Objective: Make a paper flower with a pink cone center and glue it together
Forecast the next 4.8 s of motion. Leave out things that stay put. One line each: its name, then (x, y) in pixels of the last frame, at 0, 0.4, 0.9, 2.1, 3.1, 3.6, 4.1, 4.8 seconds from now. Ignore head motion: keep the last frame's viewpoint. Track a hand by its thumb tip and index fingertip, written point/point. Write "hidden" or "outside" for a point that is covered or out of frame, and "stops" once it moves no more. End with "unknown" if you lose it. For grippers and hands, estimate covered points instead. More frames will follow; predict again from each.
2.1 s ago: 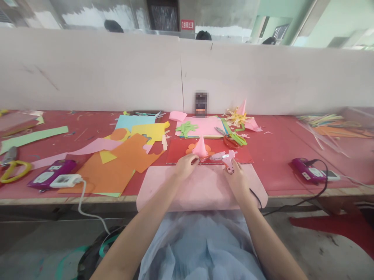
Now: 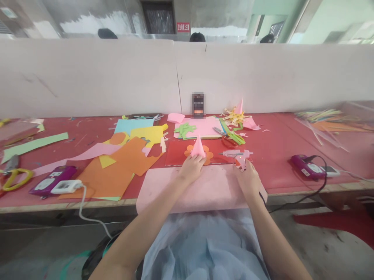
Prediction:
pink hot glue gun: (240, 157) (239, 157) (240, 157) (245, 155) (245, 155) (245, 155) (237, 153) (224, 157)
left hand: (201, 165)/(206, 160) (200, 165)/(205, 160) (197, 165)/(201, 164) (197, 129)/(197, 129) (199, 131)/(200, 130) (196, 155)/(198, 154) (201, 165)/(200, 164) (197, 160)/(198, 161)
right hand: (236, 165)/(244, 159) (236, 166)/(245, 159) (236, 166)/(245, 159) (238, 163)/(244, 162) (238, 163)/(243, 163) (238, 163)/(244, 161) (231, 161)/(237, 159) (225, 166)/(228, 157)

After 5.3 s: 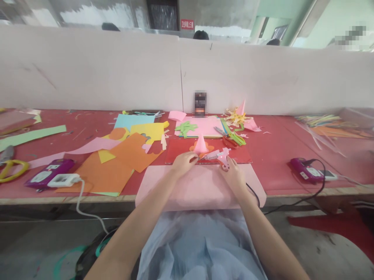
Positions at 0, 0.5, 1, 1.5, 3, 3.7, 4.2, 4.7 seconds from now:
pink hot glue gun: (221, 156) (223, 156) (225, 156) (228, 156) (243, 156) stops
left hand: (197, 159)/(199, 159) (197, 159)/(199, 160) (197, 159)/(199, 160) (199, 161)/(200, 160) (200, 162)/(202, 161) (195, 136)/(196, 134) (199, 130)/(198, 130) (206, 132)/(206, 133)
right hand: (222, 166)/(224, 157) (224, 166)/(227, 157) (226, 166)/(229, 157) (228, 165)/(233, 157) (238, 163)/(246, 159) stops

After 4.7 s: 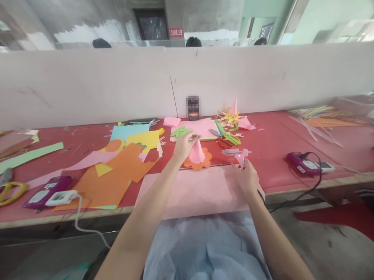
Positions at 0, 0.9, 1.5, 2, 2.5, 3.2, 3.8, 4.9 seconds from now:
pink hot glue gun: (239, 156) (239, 155) (239, 156) (220, 158) (217, 159) (218, 158) (220, 159) (238, 157)
left hand: (200, 136)/(200, 137) (197, 169)/(197, 164) (194, 164)/(195, 164) stops
right hand: (235, 163)/(242, 159) (235, 164)/(242, 158) (235, 164)/(241, 158) (221, 169)/(224, 159) (219, 169)/(221, 159) (219, 169)/(221, 159) (221, 169)/(224, 159) (234, 166)/(239, 162)

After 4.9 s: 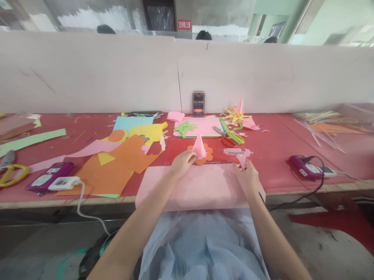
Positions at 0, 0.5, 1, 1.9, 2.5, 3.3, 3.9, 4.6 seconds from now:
pink hot glue gun: (241, 156) (241, 156) (237, 154) (230, 152) (229, 152) (228, 152) (228, 152) (232, 151)
left hand: (195, 159)/(196, 158) (197, 161)/(196, 161) (197, 162)/(201, 161) (198, 162)/(203, 160) (189, 155)/(190, 155) (194, 159)/(192, 158) (198, 160)/(192, 156) (195, 140)/(192, 139)

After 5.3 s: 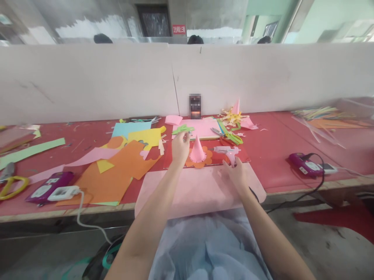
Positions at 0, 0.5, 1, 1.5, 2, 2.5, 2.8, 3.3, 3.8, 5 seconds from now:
pink hot glue gun: (230, 152) (230, 152) (229, 152) (230, 152) (232, 152) (231, 152) (231, 152) (231, 152) (231, 153) (216, 157)
left hand: (190, 133)/(191, 136) (189, 146)/(188, 146) (190, 138)/(189, 135) (198, 132)/(198, 132) (197, 132)/(199, 131) (192, 151)/(193, 150) (199, 168)/(198, 163) (194, 167)/(198, 163) (194, 163)/(195, 163) (194, 161)/(195, 160)
right hand: (225, 161)/(229, 163) (225, 161)/(230, 160) (224, 161)/(229, 163) (225, 161)/(229, 163) (226, 160)/(231, 163) (226, 161)/(230, 161) (226, 161)/(230, 160) (226, 161)/(231, 159) (226, 161)/(232, 157) (216, 168)/(219, 158)

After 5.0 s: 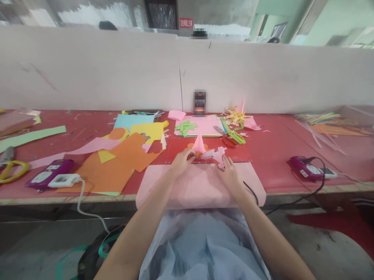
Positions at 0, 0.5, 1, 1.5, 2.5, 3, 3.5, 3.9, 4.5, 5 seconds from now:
pink hot glue gun: (217, 155) (217, 155) (217, 155) (217, 155) (218, 155) (226, 156) (239, 154) stops
right hand: (217, 165)/(220, 155) (217, 165)/(220, 155) (218, 165)/(220, 156) (218, 165)/(221, 155) (220, 166)/(223, 156) (226, 165)/(231, 156) (235, 161)/(243, 156) stops

